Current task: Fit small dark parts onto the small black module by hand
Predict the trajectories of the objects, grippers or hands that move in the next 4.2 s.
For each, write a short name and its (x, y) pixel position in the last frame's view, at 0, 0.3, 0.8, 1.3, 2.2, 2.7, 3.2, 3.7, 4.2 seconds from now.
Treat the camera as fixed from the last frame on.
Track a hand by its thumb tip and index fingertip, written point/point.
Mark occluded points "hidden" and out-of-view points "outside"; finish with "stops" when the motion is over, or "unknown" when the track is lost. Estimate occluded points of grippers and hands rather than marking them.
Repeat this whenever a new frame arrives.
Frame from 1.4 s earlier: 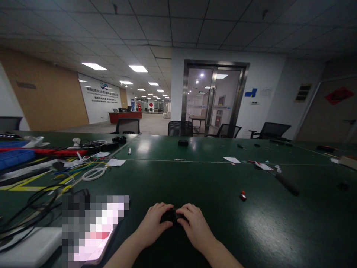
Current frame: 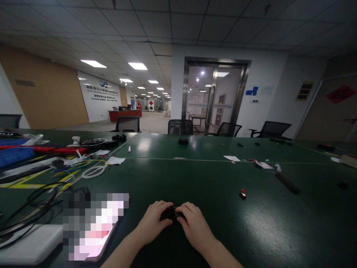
small dark part: (176, 214) (181, 205) (178, 210) (176, 216) (176, 214) (175, 211) (176, 211) (177, 210) (186, 202)
right hand: (180, 219)/(174, 213) (185, 208)/(179, 202) (182, 214)/(176, 207) (179, 220)/(174, 215) (181, 221)/(177, 208) (181, 216)/(176, 208) (178, 219)/(176, 209) (179, 215)/(177, 208) (188, 206)/(186, 197)

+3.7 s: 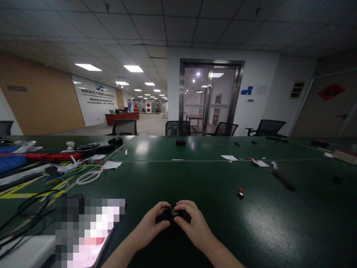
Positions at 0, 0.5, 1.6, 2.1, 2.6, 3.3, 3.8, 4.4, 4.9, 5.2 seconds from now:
small dark part: (175, 213) (183, 204) (199, 193) (201, 191) (193, 194) (174, 216) stops
right hand: (177, 218)/(174, 211) (185, 208)/(183, 200) (200, 194)/(200, 187) (203, 194)/(201, 187) (194, 199)/(193, 191) (176, 221)/(171, 213) (178, 228)/(171, 216) (180, 224)/(174, 210) (180, 224)/(174, 211) (179, 226)/(174, 214)

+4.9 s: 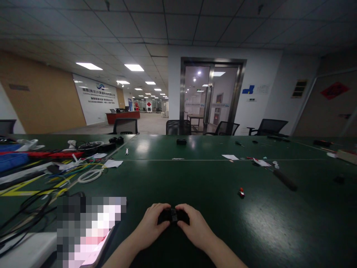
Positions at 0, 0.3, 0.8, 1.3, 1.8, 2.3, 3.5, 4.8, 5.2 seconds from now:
small dark part: (174, 217) (174, 217) (175, 218) (175, 218) (174, 218) (175, 216) (188, 200) (205, 189) (204, 190)
right hand: (180, 223)/(174, 209) (179, 224)/(174, 213) (179, 224)/(173, 218) (179, 224)/(173, 218) (178, 224)/(173, 218) (179, 222)/(173, 216) (190, 205)/(187, 196) (206, 195)/(207, 185) (205, 195)/(205, 186)

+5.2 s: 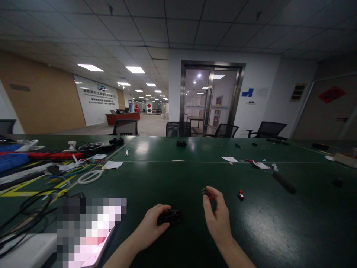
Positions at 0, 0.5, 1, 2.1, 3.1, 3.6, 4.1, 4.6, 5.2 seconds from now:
small dark part: (204, 191) (204, 192) (194, 197) (175, 218) (174, 218) (174, 216) (174, 215) (175, 218) (180, 209)
right hand: (205, 197)/(206, 188) (205, 197)/(205, 188) (195, 202)/(193, 192) (179, 225)/(172, 212) (179, 226)/(176, 207) (180, 221)/(176, 207) (178, 224)/(174, 212) (178, 225)/(174, 216) (181, 214)/(178, 207)

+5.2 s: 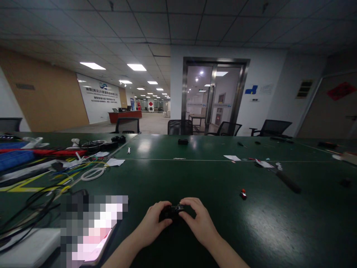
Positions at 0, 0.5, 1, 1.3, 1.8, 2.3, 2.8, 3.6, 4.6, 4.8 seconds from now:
small dark part: (181, 207) (189, 197) (196, 192) (200, 190) (202, 189) (204, 189) (203, 189) (182, 204) (175, 216) (175, 215)
right hand: (182, 212)/(179, 205) (190, 203)/(190, 193) (198, 196)/(197, 188) (200, 194)/(201, 187) (203, 193)/(203, 187) (204, 192)/(204, 186) (204, 193)/(203, 187) (184, 209)/(181, 200) (179, 225)/(177, 206) (180, 223)/(177, 206)

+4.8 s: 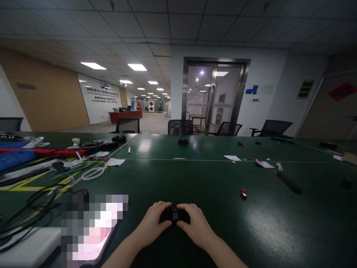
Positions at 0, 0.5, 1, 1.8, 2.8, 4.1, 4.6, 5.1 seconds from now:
right hand: (180, 223)/(177, 206) (180, 224)/(177, 206) (179, 222)/(176, 206) (180, 222)/(175, 211) stops

